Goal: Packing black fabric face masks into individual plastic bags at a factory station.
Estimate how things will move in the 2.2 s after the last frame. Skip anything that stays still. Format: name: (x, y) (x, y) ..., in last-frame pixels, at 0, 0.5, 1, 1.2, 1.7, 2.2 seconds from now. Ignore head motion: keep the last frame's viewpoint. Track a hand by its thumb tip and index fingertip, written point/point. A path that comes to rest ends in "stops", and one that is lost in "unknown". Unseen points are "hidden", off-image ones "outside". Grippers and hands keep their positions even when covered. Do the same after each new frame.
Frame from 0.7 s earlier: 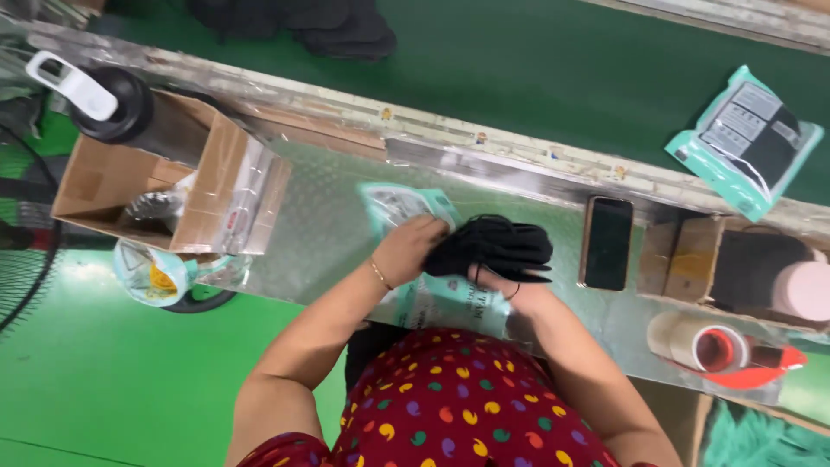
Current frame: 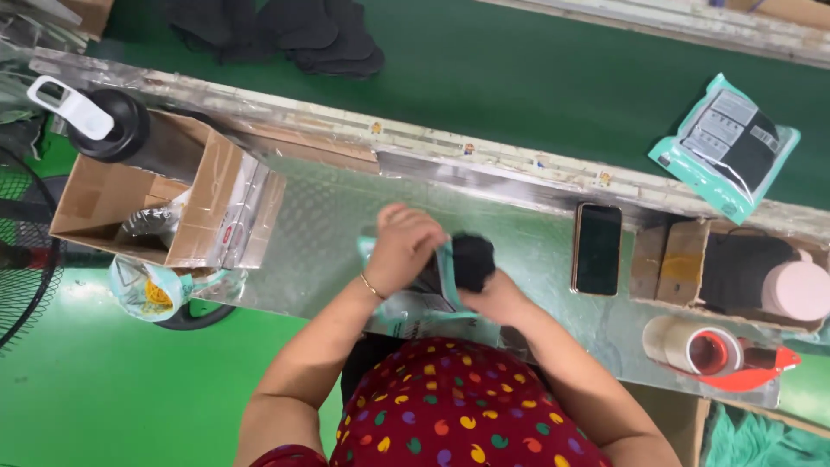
stack of black face masks: (460, 263) (428, 289) (455, 310) (457, 302) outside outside
teal plastic mask bag: (418, 275) (426, 278) (462, 308) (468, 304) outside outside
left hand: (443, 241)/(439, 242) (441, 239)/(435, 236) (473, 280)/(470, 276) (478, 272)/(476, 266) (517, 294)/(530, 272) (524, 295)/(533, 268)
right hand: (460, 298)/(455, 287) (463, 290)/(457, 277) (486, 290)/(487, 284) (495, 294)/(509, 296) (719, 308)/(727, 292) outside

